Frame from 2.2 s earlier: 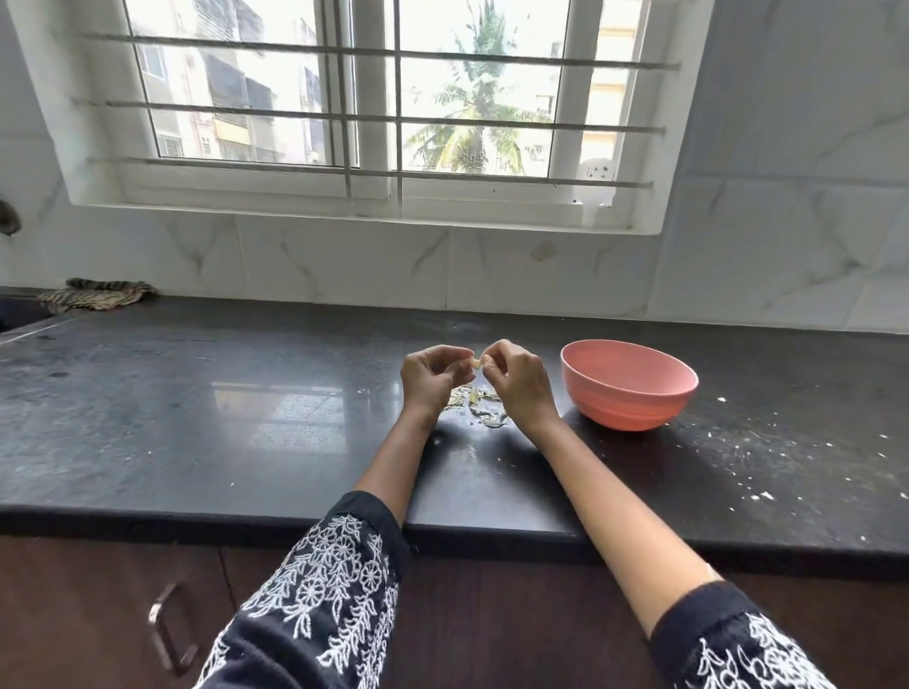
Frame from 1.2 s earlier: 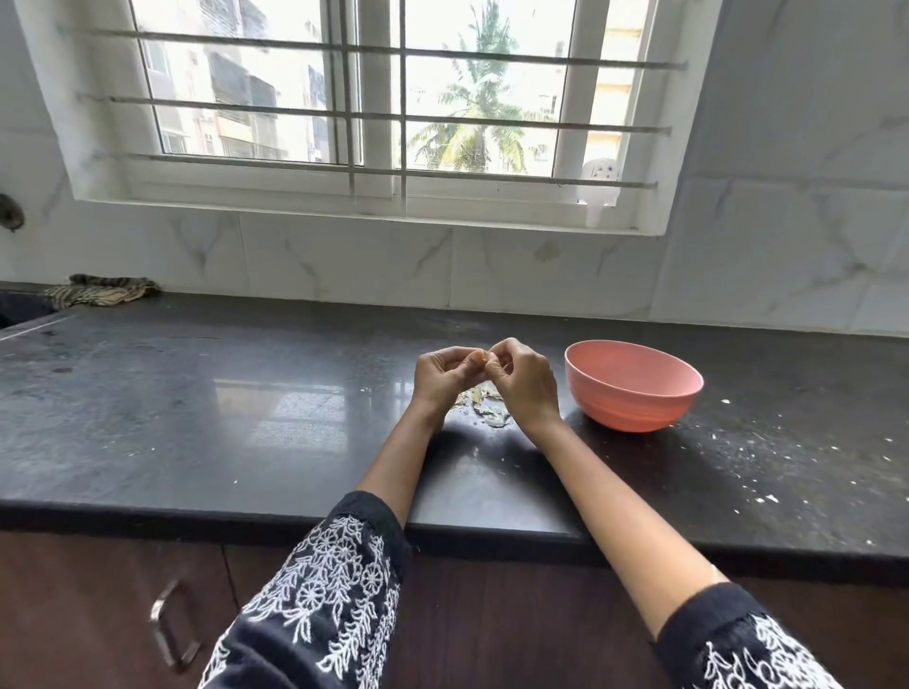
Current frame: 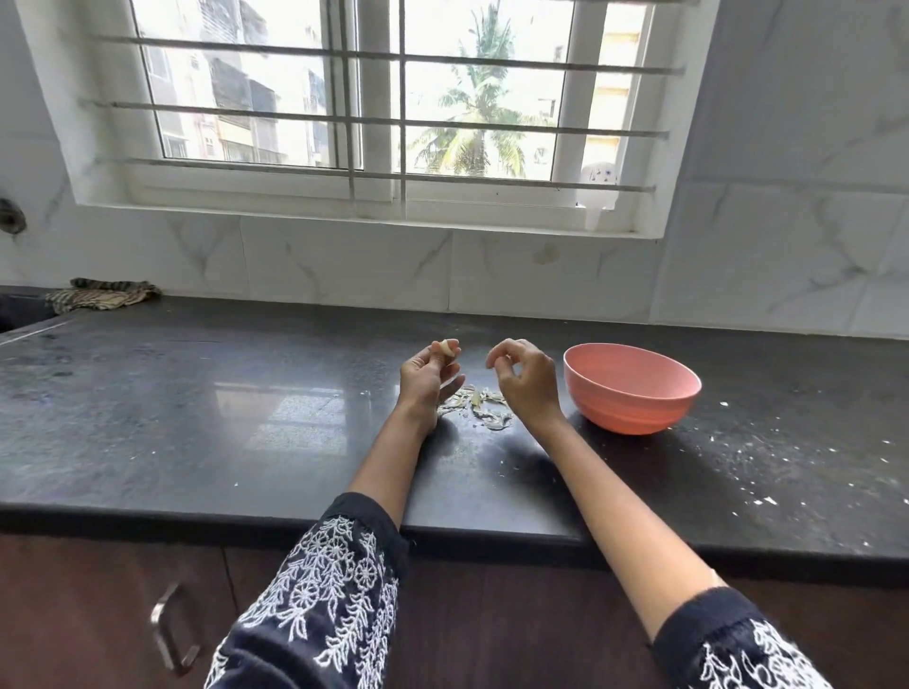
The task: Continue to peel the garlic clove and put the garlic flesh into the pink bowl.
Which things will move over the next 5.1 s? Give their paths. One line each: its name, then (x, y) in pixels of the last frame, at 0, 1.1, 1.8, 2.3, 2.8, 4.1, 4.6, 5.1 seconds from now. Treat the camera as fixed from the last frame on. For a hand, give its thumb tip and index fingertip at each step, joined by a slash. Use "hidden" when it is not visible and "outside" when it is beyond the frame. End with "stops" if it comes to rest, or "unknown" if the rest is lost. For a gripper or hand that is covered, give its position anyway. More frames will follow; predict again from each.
small garlic clove: (446, 349) (468, 356) (465, 355) (483, 358) (481, 353) (472, 364) (510, 332) hidden
left hand: (444, 338)/(460, 343) (465, 350)/(464, 350) (468, 359)/(463, 351) (487, 365)/(482, 355) (480, 362)/(478, 353) (470, 360)/(468, 378) (479, 358)/(489, 352) (571, 376)/(572, 368)
right hand: (500, 361)/(486, 367) (479, 354)/(481, 360) (466, 361)/(474, 353) (487, 358)/(479, 356) (489, 355)/(482, 343) (475, 363)/(479, 373) (512, 336)/(506, 340) (629, 368)/(609, 365)

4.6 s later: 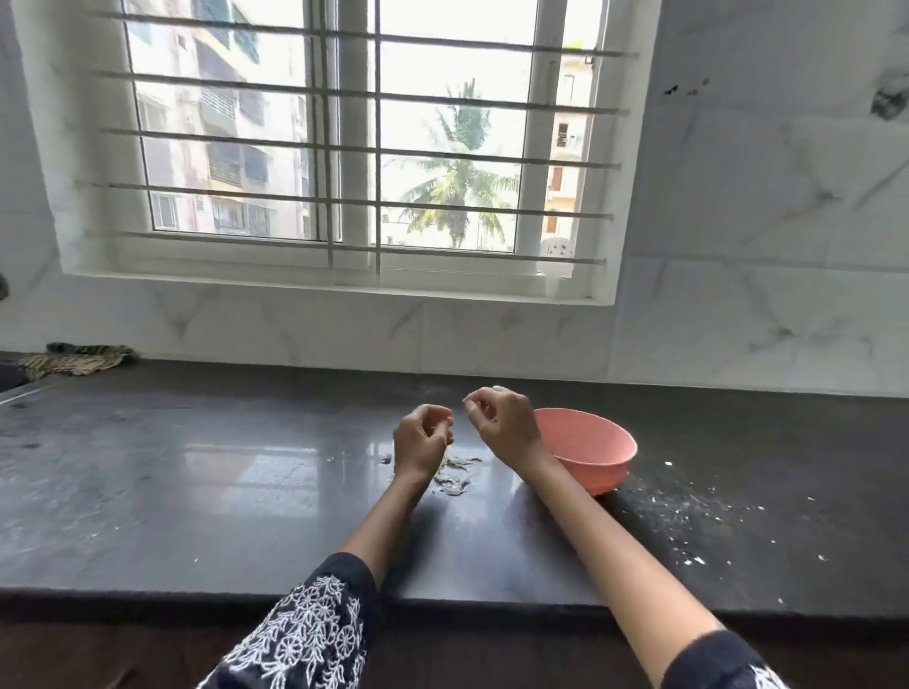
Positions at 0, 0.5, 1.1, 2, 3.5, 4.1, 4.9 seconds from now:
left hand: (441, 424)/(450, 419) (525, 441)/(528, 433) (521, 443)/(524, 423) (410, 434)/(422, 419) (426, 419)/(429, 420) (436, 409)/(435, 407) (438, 416)/(436, 414)
right hand: (469, 405)/(465, 408) (577, 433)/(560, 430) (594, 453)/(565, 455) (477, 400)/(460, 392) (427, 420)/(429, 420) (431, 402)/(431, 402) (434, 411)/(436, 411)

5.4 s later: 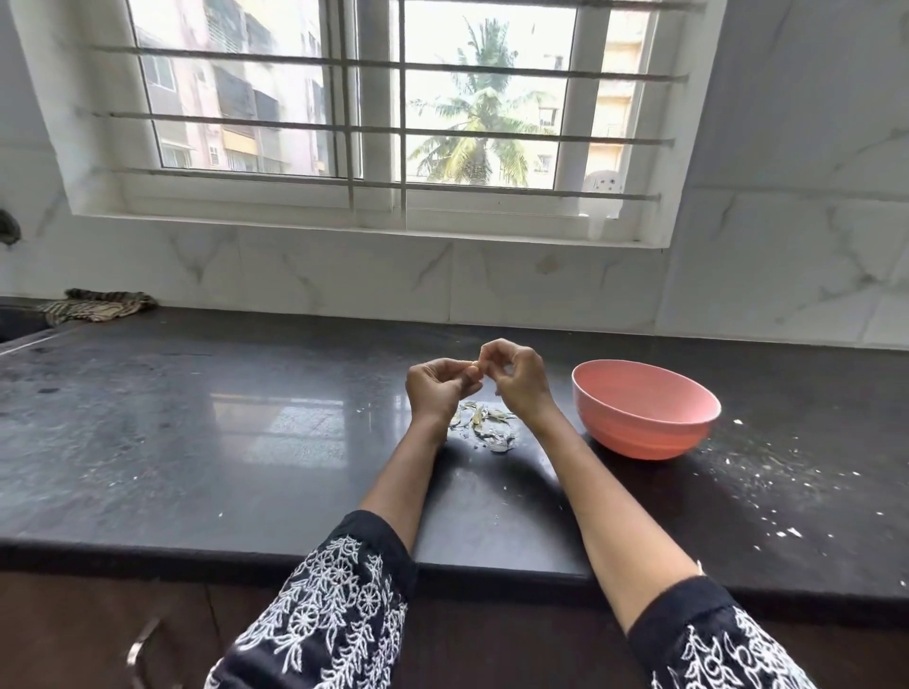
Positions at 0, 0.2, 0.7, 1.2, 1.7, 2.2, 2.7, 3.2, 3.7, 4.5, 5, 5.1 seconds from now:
small garlic clove: (476, 368) (470, 361) (474, 358) (466, 364) (453, 362) (463, 365) (467, 364) (471, 360) (462, 358) (467, 360) stops
left hand: (480, 372)/(476, 372) (476, 363)/(472, 363) (474, 365)/(477, 358) (463, 363)/(462, 365) (449, 360)/(451, 361) (467, 366)/(465, 365) (470, 368)/(468, 363) (471, 365)/(470, 362) (451, 357)/(455, 354) (468, 363)/(464, 358) (467, 371)/(466, 368) (468, 370)/(466, 368)
right hand: (483, 364)/(479, 364) (479, 360)/(474, 361) (486, 363)/(476, 360) (477, 367)/(473, 366) (484, 366)/(481, 362) (465, 362)/(467, 363) (472, 362)/(468, 366) (476, 359)/(471, 366) (475, 359)/(472, 368) (465, 360)/(466, 358) (475, 364)/(468, 367) (476, 364)/(471, 368)

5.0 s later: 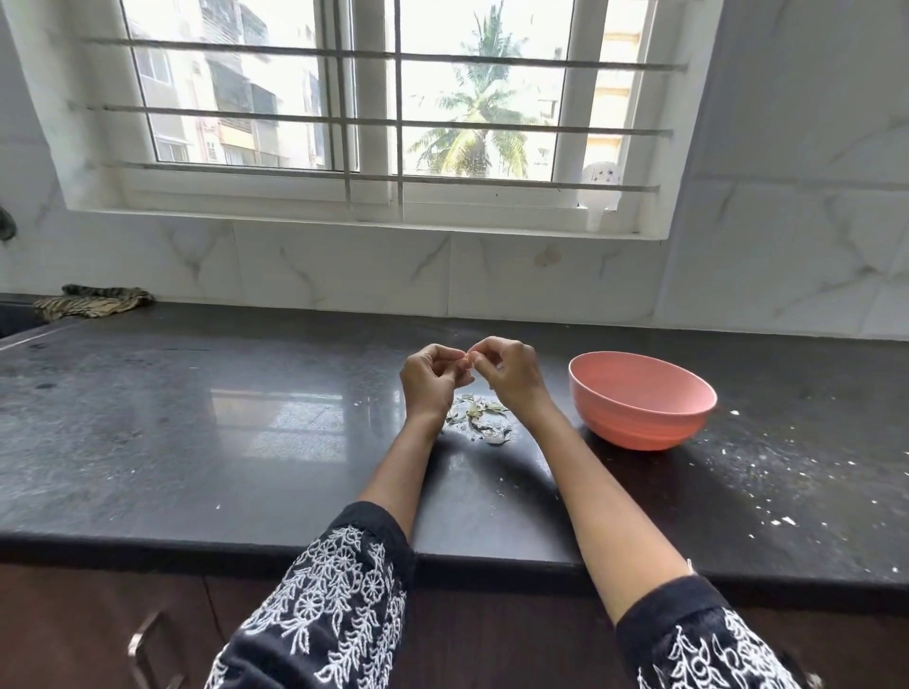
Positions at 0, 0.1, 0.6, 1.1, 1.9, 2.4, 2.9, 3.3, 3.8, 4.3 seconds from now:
small garlic clove: (467, 358) (467, 358) (471, 360) (470, 361) (435, 349) (452, 351) (463, 354) (448, 350) stops
left hand: (466, 363)/(465, 361) (467, 363)/(465, 361) (467, 365)/(467, 363) (474, 367)/(468, 363) (436, 347)/(438, 343) (454, 351)/(453, 349) (465, 351)/(463, 351) (451, 346)/(451, 345) stops
right hand: (474, 357)/(467, 360) (475, 357)/(470, 361) (474, 358)/(473, 362) (478, 358)/(473, 362) (482, 360)/(480, 367) (462, 377)/(463, 349) (462, 359)/(468, 363) (478, 361)/(471, 359) stops

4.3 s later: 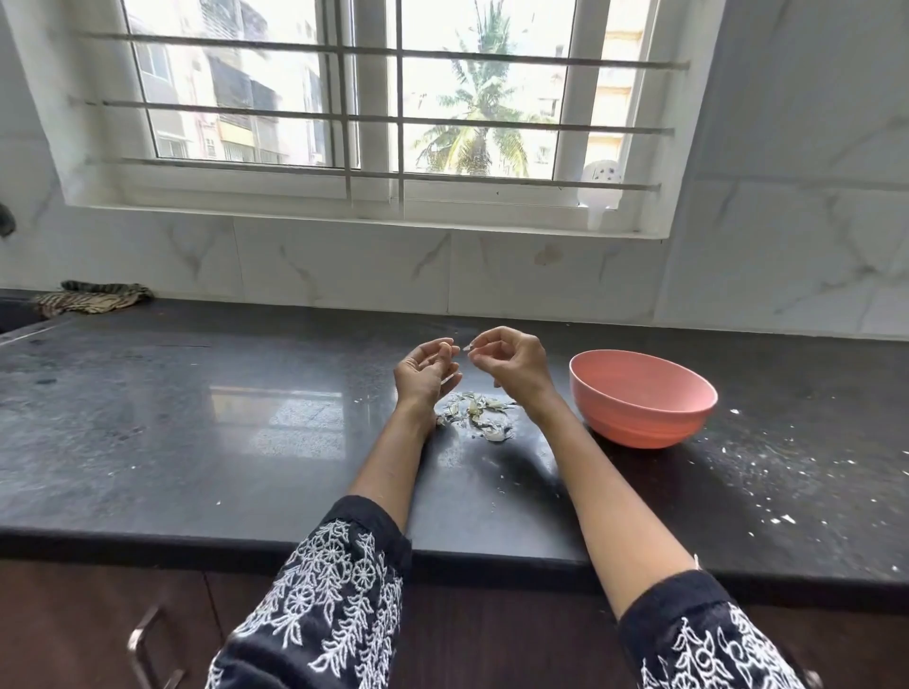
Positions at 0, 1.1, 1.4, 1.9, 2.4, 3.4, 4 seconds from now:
small garlic clove: (453, 349) (466, 359) (470, 359) (462, 357) (436, 344) (460, 351) (474, 354)
left hand: (450, 347)/(453, 343) (466, 357)/(469, 358) (468, 360)/(472, 360) (456, 356)/(461, 347) (436, 348)/(437, 338) (464, 355)/(458, 346) (473, 360)/(470, 354)

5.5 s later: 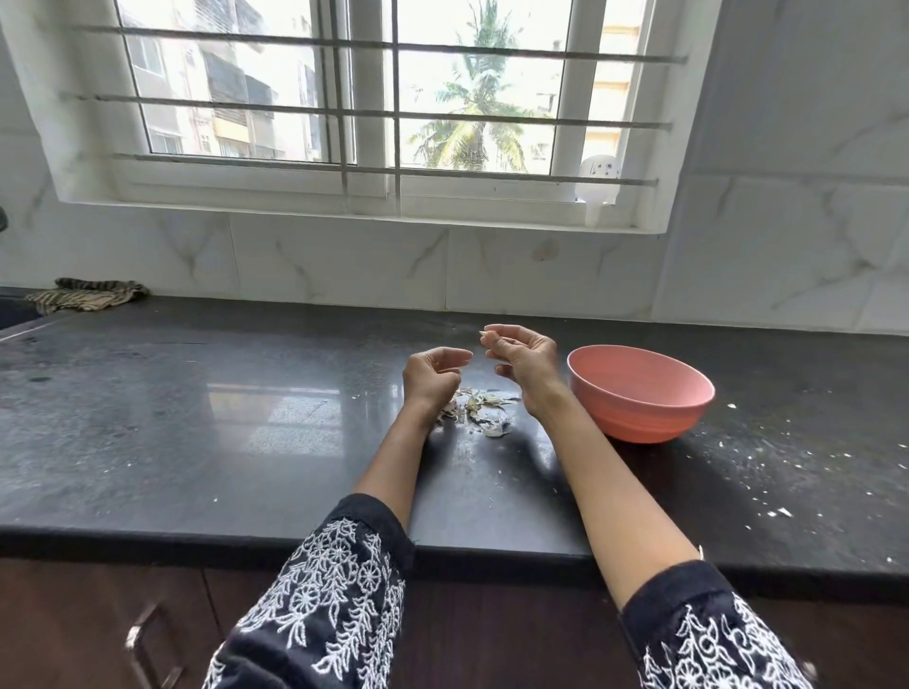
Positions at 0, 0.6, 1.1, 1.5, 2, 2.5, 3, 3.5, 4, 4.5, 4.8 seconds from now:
small garlic clove: (489, 337) (467, 345) (464, 344) (469, 346) (462, 344) (465, 347) (469, 350) (470, 356) (469, 357) (461, 349) (462, 348)
left hand: (451, 378)/(468, 358) (471, 350)/(470, 348) (466, 348)/(461, 343) (469, 349)/(465, 345) (462, 348)/(466, 345) (459, 365)/(474, 356) (463, 360)/(474, 351) (464, 363)/(477, 357) (460, 357)/(471, 356) (456, 345)/(468, 348) (453, 344)/(467, 349)
right hand: (482, 335)/(486, 330) (465, 347)/(467, 340) (464, 344)/(468, 349) (475, 346)/(471, 349) (498, 352)/(484, 335) (464, 348)/(468, 324) (465, 351)/(478, 326) (471, 358)/(475, 330) (475, 359)/(477, 334) (488, 340)/(480, 335) (466, 358)/(475, 347)

